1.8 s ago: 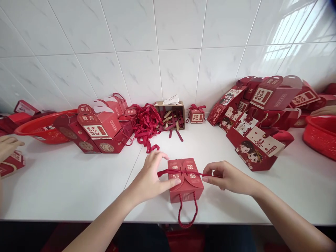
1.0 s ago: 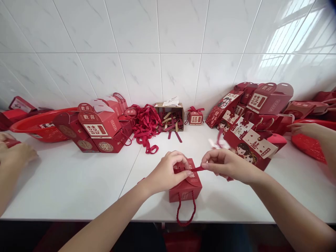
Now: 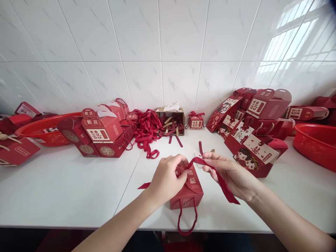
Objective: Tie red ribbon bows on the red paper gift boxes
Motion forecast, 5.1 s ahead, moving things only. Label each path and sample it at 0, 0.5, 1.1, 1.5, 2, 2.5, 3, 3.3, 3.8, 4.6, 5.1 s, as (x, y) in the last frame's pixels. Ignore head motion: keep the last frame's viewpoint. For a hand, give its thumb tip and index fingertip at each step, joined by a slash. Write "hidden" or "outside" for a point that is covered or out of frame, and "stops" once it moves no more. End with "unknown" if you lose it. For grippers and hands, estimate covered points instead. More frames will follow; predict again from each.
red satin ribbon: (196, 162) (191, 169) (186, 168) (184, 171) (179, 171) (181, 166) (185, 168) (182, 171) (180, 174) (183, 172) (182, 179)
left hand: (186, 170)/(188, 168) (184, 167)/(186, 168) (179, 164)/(180, 171) (170, 173)/(170, 168) (171, 175)/(161, 190) (196, 147)/(199, 153) (179, 173)/(179, 174) (179, 177)/(179, 176) (176, 176)/(179, 177) (178, 181)/(182, 178) (175, 179)/(181, 179)
right hand: (205, 162)/(206, 157) (196, 174)/(193, 170) (188, 171)/(186, 172) (184, 169)/(183, 174) (183, 169)/(183, 176) (182, 176)/(182, 181) (184, 169)/(189, 175) (184, 171)/(187, 173) (186, 175)/(184, 178) (183, 178)/(179, 182) (194, 179)/(190, 175)

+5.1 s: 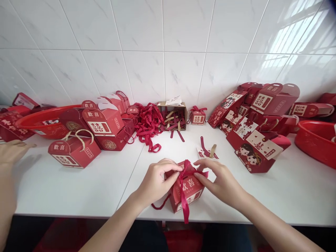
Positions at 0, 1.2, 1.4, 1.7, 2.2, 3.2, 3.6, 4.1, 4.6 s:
red satin ribbon: (185, 173) (184, 181) stops
left hand: (178, 172)/(185, 172) (171, 170)/(179, 170) (174, 168)/(177, 173) (174, 171)/(179, 172) (172, 170)/(178, 167) (173, 167)/(180, 170) (172, 171)/(183, 172) (170, 177)/(184, 171) (181, 168)/(182, 169)
right hand: (197, 173)/(193, 169) (190, 185)/(175, 186) (189, 186)/(175, 186) stops

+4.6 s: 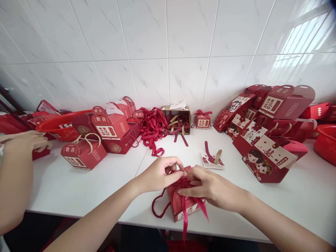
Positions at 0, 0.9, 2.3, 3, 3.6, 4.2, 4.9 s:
small red gift box with red cord handle: (186, 195) (187, 195) (185, 194) (186, 194) (187, 194) (189, 194) (215, 129)
red satin ribbon: (185, 186) (187, 185) (187, 183) (190, 184) (187, 185) (189, 185) (215, 121)
left hand: (182, 174)/(184, 175) (190, 178)/(187, 182) (186, 184)/(186, 180) (191, 182)/(187, 186) (190, 188)/(186, 186) (192, 184)/(188, 183) (172, 144)/(174, 145)
right hand: (190, 195)/(177, 193) (197, 175)/(197, 180) (198, 183)/(206, 191) (200, 185)/(205, 195) (202, 183)/(209, 193) (209, 197)/(201, 175) (217, 137)/(230, 114)

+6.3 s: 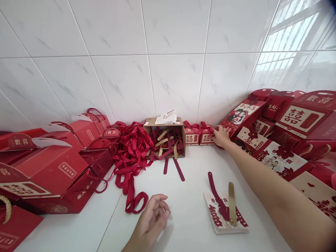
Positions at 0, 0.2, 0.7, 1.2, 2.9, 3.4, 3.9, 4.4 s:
small red gift box with red cord handle: (207, 137) (208, 136) (213, 145) stops
red satin ribbon: (207, 128) (207, 128) (212, 135) stops
small red gift box with gold rope handle: (13, 228) (13, 228) (13, 228) (13, 228) outside outside outside outside
printed card with red and gold strips: (226, 211) (226, 211) (221, 212) (172, 176) (178, 189) stops
left hand: (166, 209)/(168, 202) (167, 208)/(168, 201) (171, 219)/(171, 204) (140, 207)/(138, 197) outside outside outside outside
right hand: (208, 135)/(209, 130) (209, 133)/(214, 123) (222, 239)/(213, 199) (170, 190)/(168, 170) unknown

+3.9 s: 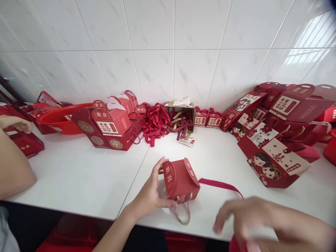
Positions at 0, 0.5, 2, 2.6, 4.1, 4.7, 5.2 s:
small red gift box with gold rope handle: (181, 181) (184, 184) (184, 183) (182, 188) (186, 189) stops
red satin ribbon: (231, 189) (226, 197) (243, 160) (190, 182) (197, 175) (189, 175) (187, 181)
left hand: (177, 205)/(163, 158) (185, 183)/(188, 167) (168, 177)/(165, 172) (164, 174)/(160, 169) (176, 171)/(168, 183) (174, 170)/(157, 177) (171, 182)/(155, 186)
right hand: (242, 235)/(237, 236) (205, 174)/(216, 189) (294, 116)/(282, 127) (176, 165)/(177, 171) (210, 176)/(207, 169) (204, 170)/(211, 180) (203, 180)/(212, 185)

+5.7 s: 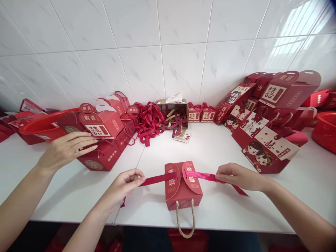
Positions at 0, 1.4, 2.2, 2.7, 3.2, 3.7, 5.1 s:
small red gift box with gold rope handle: (183, 185) (184, 192) (184, 192) (184, 192) (184, 192) (184, 192) (187, 187)
red satin ribbon: (182, 176) (180, 166) (183, 173) (182, 179) (184, 126) (175, 150) (183, 175)
left hand: (146, 177)/(143, 180) (133, 173)/(138, 162) (147, 130)/(151, 126) (150, 123)/(152, 122) (181, 129)/(172, 110) (172, 138)/(172, 128) (178, 181)/(176, 168)
right hand: (216, 178)/(220, 186) (229, 153)/(231, 155) (231, 126)/(232, 133) (226, 114)/(218, 118) (189, 129)/(184, 135) (193, 152)/(176, 152) (195, 184)/(188, 170)

